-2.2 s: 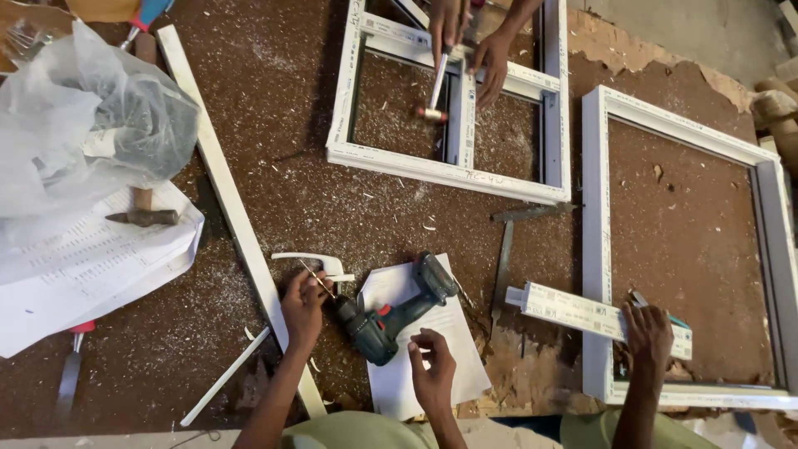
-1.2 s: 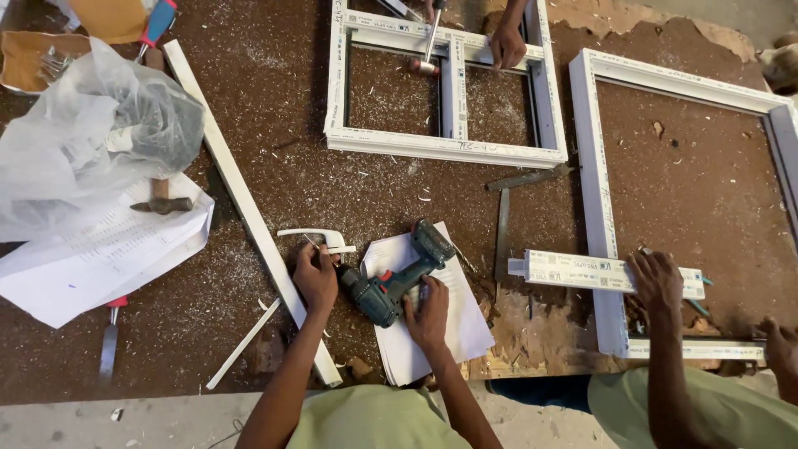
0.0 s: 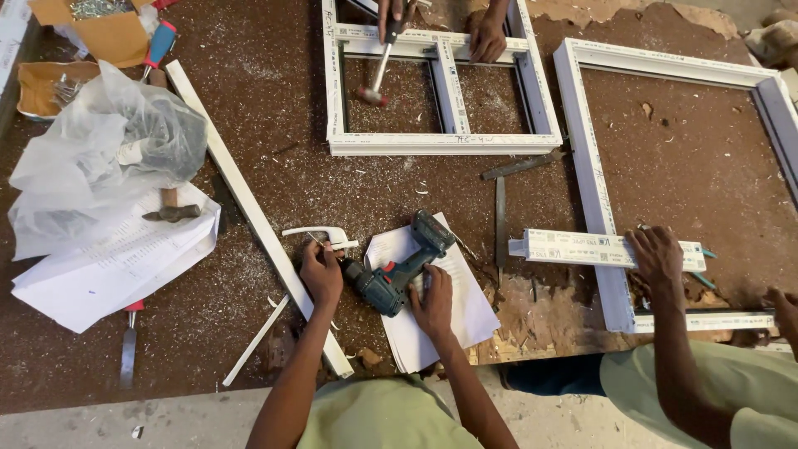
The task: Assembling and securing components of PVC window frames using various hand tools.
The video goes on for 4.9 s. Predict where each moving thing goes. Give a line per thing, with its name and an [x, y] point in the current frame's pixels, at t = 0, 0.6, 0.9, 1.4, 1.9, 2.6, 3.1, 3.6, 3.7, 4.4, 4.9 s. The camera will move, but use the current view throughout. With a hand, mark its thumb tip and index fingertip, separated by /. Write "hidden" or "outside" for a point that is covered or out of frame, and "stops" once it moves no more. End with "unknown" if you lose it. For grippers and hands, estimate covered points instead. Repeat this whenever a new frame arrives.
left hand: [328, 244]/[318, 240] [327, 244]/[319, 238] [327, 243]/[319, 239] [328, 244]/[319, 238] [328, 244]/[318, 239] [329, 243]/[320, 239] [330, 244]/[319, 238] [330, 245]/[317, 238] [330, 246]/[317, 239] [325, 245]/[318, 238] [309, 238]/[314, 241]
right hand: [412, 285]/[427, 264] [412, 285]/[427, 264] [412, 285]/[427, 264] [411, 286]/[427, 264] [412, 285]/[427, 264] [413, 284]/[427, 263] [413, 284]/[429, 262] [413, 284]/[429, 262] [413, 284]/[428, 263] [413, 286]/[428, 265] [425, 297]/[441, 273]

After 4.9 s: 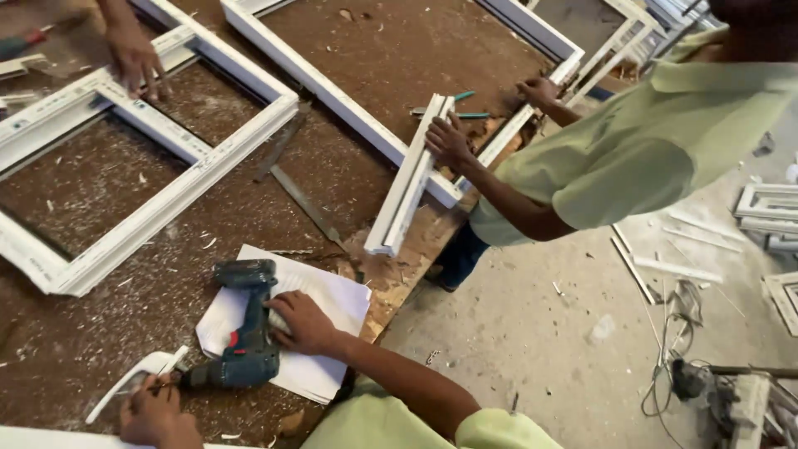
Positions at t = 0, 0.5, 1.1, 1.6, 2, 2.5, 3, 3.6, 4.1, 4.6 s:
left hand: [133, 386]/[143, 382] [111, 386]/[141, 377] [131, 388]/[123, 388] [122, 390]/[110, 393] [119, 390]/[111, 394] [119, 391]/[111, 397] [119, 390]/[112, 395] [121, 390]/[117, 396] stops
right hand: [273, 334]/[265, 305] [274, 332]/[265, 302] [263, 332]/[254, 303] [259, 332]/[252, 305] stops

